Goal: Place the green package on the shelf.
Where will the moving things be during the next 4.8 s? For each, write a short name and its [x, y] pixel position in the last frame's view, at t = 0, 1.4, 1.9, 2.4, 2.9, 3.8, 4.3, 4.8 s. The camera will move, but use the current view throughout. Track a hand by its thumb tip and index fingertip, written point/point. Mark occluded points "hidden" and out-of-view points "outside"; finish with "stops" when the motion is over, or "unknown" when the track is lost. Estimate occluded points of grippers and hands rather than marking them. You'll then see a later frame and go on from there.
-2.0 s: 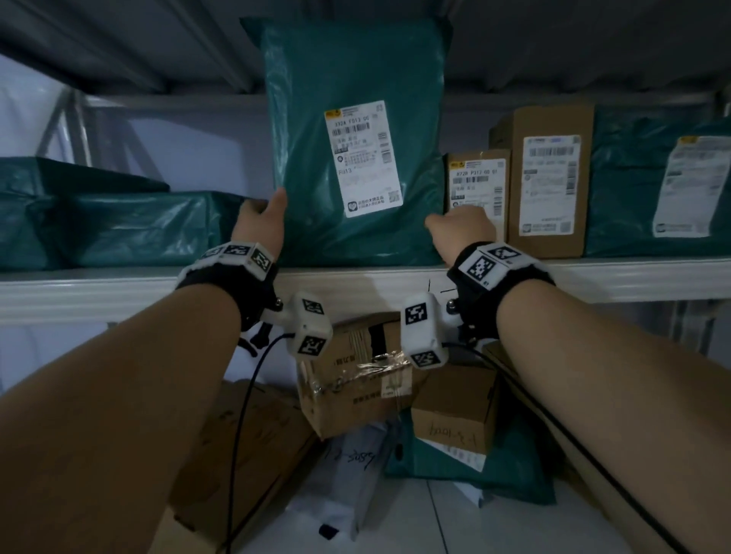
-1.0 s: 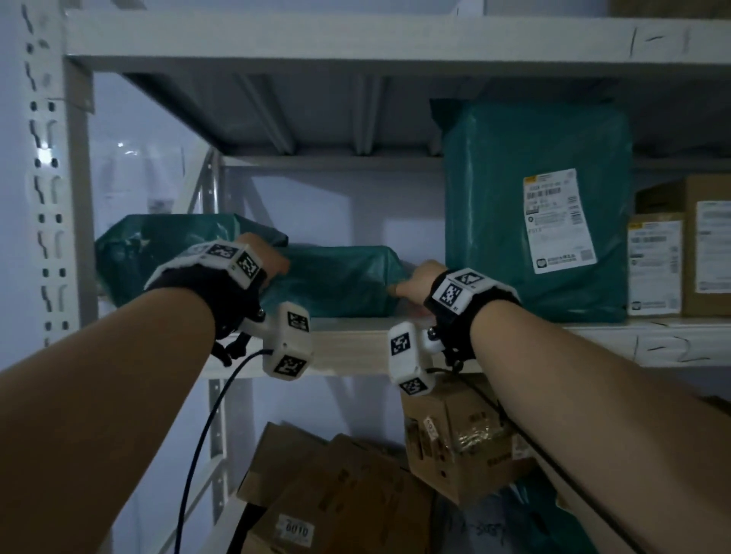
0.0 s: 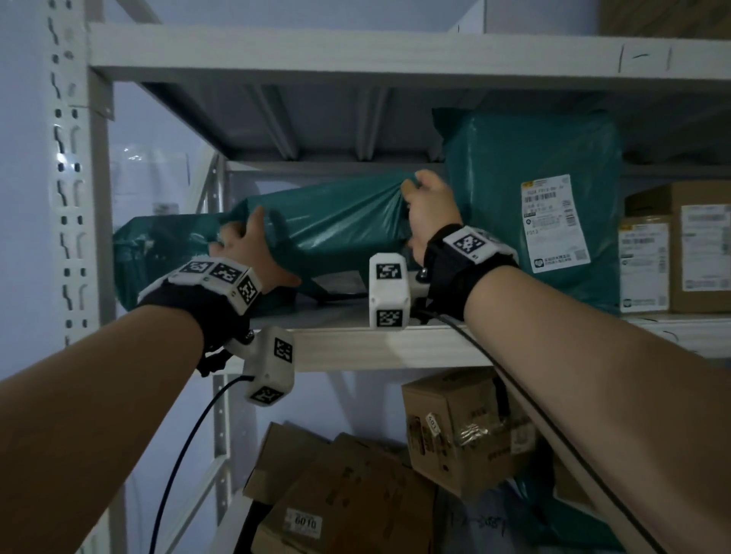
flat green package: [328, 226] [365, 209] [369, 211] [365, 214] [368, 221] [388, 216] [377, 209] [377, 209]
thick green package: [166, 251] [166, 251] [166, 251] [166, 251] [166, 251] [166, 251] [166, 251] [212, 259]
left hand: [301, 278]/[258, 206] [316, 194]/[282, 207] [314, 230]/[298, 233] [313, 272]/[294, 281] [310, 274]/[302, 296] [310, 291]/[320, 294] [250, 238]/[240, 211] [239, 282]/[220, 268]
right hand: [403, 183]/[403, 175] [404, 202]/[440, 211] [424, 230]/[441, 213] [418, 263]/[431, 268] [408, 277]/[420, 291] [438, 276]/[454, 255] [340, 242]/[334, 241] [253, 275]/[247, 272]

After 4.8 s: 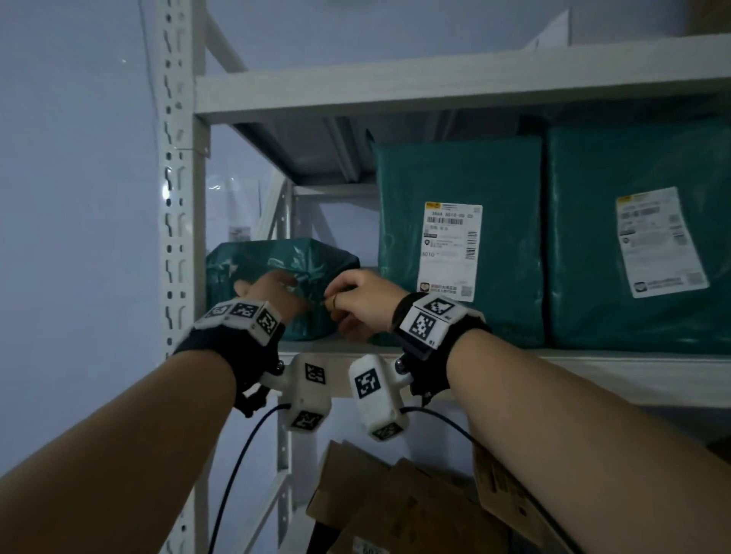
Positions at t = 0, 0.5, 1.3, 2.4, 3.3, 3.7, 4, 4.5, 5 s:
thick green package: [283, 280] [277, 282] [289, 236] [301, 222] [309, 243] [313, 244] [322, 243] [314, 244] [312, 247]
left hand: [313, 305]/[294, 290] [282, 297]/[296, 293] [257, 268]/[234, 259] [243, 223]/[245, 242] [291, 312]/[257, 242] [297, 322]/[254, 278] [327, 310]/[254, 263] [317, 307]/[252, 277] [325, 327]/[253, 281]
right hand: [329, 299]/[323, 296] [317, 284]/[313, 293] [382, 153]/[373, 158] [342, 237]/[357, 222] [365, 278]/[360, 265] [388, 286]/[386, 269] [377, 312]/[367, 298] [360, 333]/[359, 314] [365, 333]/[359, 322]

